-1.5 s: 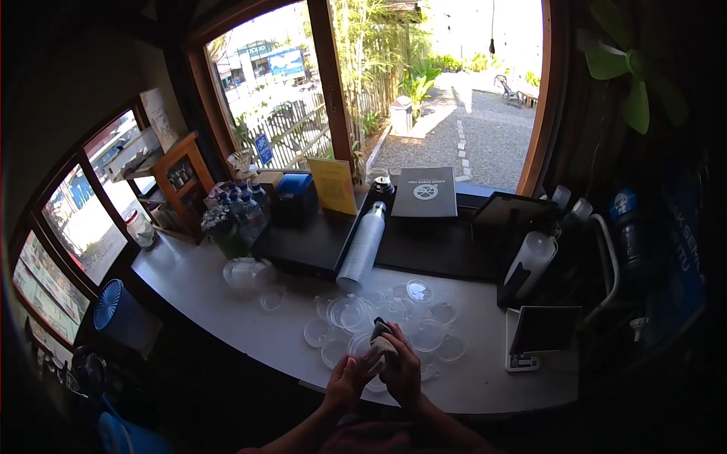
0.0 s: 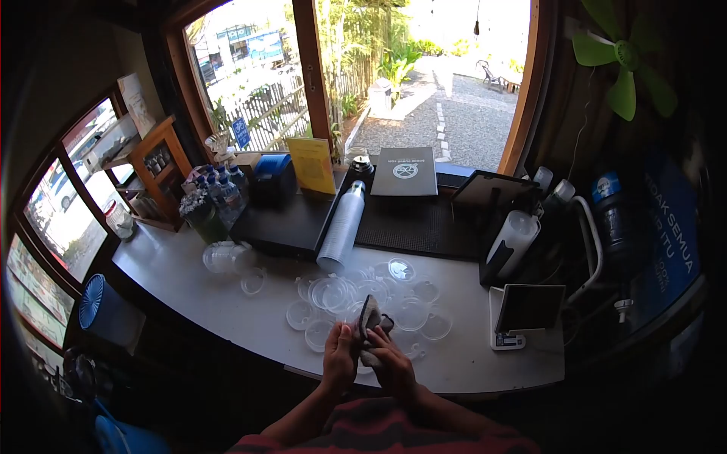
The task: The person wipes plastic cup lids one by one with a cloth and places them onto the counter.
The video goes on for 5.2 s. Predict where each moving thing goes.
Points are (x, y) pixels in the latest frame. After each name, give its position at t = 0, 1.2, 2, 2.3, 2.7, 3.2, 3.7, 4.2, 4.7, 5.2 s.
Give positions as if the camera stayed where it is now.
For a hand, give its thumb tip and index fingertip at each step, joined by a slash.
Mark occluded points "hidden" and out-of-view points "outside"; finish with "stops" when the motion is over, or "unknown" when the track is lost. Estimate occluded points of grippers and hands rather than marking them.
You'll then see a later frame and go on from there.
grey cloth with black trim: (371, 327) (425, 330) (261, 302) (245, 318) (262, 302) (306, 297) (401, 334) (386, 361) (305, 366) (237, 308)
clear plastic cup lid: hidden (315, 290) (262, 306) (242, 272) (240, 292) (272, 305) (298, 331) (332, 360) (260, 386) (204, 338)
left hand: (345, 328)/(357, 329) (311, 287)/(303, 277) (261, 307)/(268, 308) (232, 276)/(238, 279) (230, 288)/(237, 290) (266, 304)/(273, 288) (369, 336)/(374, 324) (340, 319)/(371, 327) (273, 368)/(293, 360) (211, 319)/(215, 300)
right hand: (372, 355)/(372, 347) (449, 326)/(447, 318) (260, 311)/(264, 294) (252, 315)/(255, 305) (282, 292)/(274, 284) (320, 292)/(325, 275) (415, 336)/(419, 309) (420, 371)/(399, 354) (324, 355)/(320, 352) (255, 293)/(249, 280)

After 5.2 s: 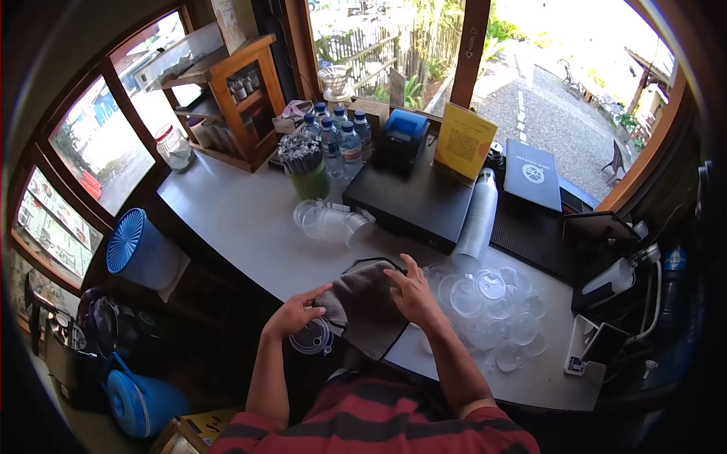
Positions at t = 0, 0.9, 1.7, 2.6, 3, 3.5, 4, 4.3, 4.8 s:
grey cloth with black trim: (366, 304) (350, 289) (353, 294) (375, 301) (400, 309) (408, 336) outside outside outside
clear plastic cup lid: (310, 335) (282, 305) (302, 314) (332, 331) (350, 312) hidden hidden hidden outside
left hand: (325, 313)/(329, 286) (294, 286)/(310, 274) (310, 288)/(309, 285) (351, 314)/(353, 303) (351, 293)/(355, 293) (386, 326)/(413, 328) (439, 442)/(465, 427) outside outside
right hand: (396, 290)/(390, 272) (388, 306)/(392, 298) (327, 323)/(332, 303) (372, 316)/(405, 306) (386, 321)/(398, 311) (383, 353)/(400, 337) outside outside outside

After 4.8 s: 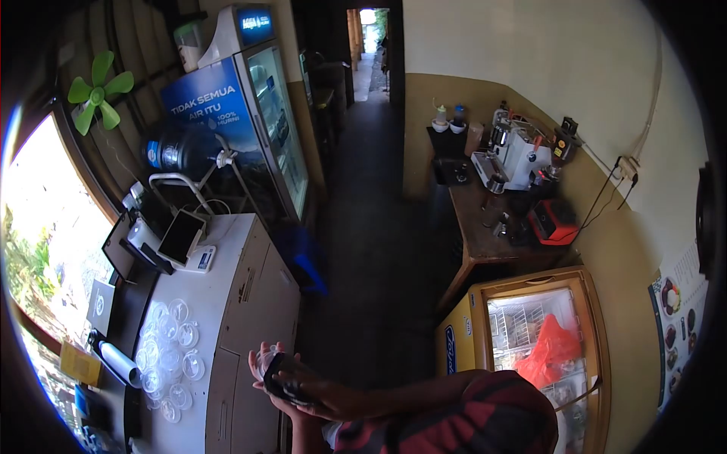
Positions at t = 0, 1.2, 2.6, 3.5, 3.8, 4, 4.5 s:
grey cloth with black trim: (285, 380) (160, 411) (124, 363) (151, 366) (149, 363) (139, 360) (143, 409)
clear plastic cup lid: hidden hidden (115, 371) (131, 367) (131, 365) hidden hidden
left hand: (251, 383)/(250, 355) (162, 425)/(145, 423) (115, 381)/(112, 382) (124, 365)/(123, 362) (131, 362)/(126, 361) (130, 372)/(130, 363) (137, 425)/(137, 417)
right hand: (300, 403)/(282, 383) (155, 403)/(157, 399) (127, 365)/(118, 352) (162, 372)/(155, 372) (156, 364)/(154, 367) (144, 367)/(141, 367) (154, 419)/(148, 418)

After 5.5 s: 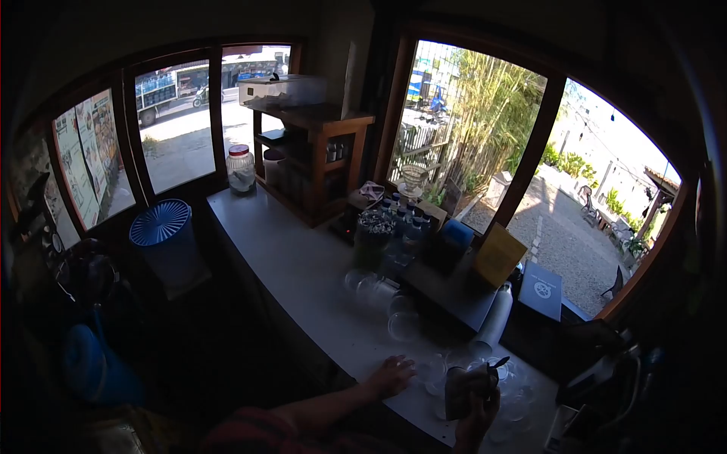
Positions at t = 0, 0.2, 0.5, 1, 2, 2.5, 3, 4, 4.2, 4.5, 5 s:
grey cloth with black trim: (468, 390) (485, 408) (508, 448) outside (396, 390) (419, 367) (423, 363) (481, 395) (488, 401) (519, 395) (528, 398)
clear plastic cup lid: (411, 369) (411, 346) (400, 319) stops
clear plastic cup lid: hidden hidden hidden (422, 334) (394, 369) (412, 356) (417, 352) (478, 397) (476, 390) (468, 376) (425, 343)
left hand: (410, 384)/(416, 371) (422, 362)/(424, 345) (408, 339)/(408, 334) (419, 346)/(419, 341) (381, 382)/(391, 378) (404, 365)/(410, 371) (411, 360)/(414, 362) (475, 382)/(476, 380) (477, 375)/(477, 376) (471, 366)/(465, 363) (435, 347)/(427, 335)
right hand: (472, 396)/(483, 381) (493, 412)/(502, 399) (514, 448)/(522, 440) outside/(515, 453) (403, 388)/(393, 372) (412, 369)/(421, 360) (412, 383)/(414, 376) (489, 402)/(484, 389) (503, 403)/(496, 393) (534, 400)/(529, 389) (543, 402)/(539, 390)

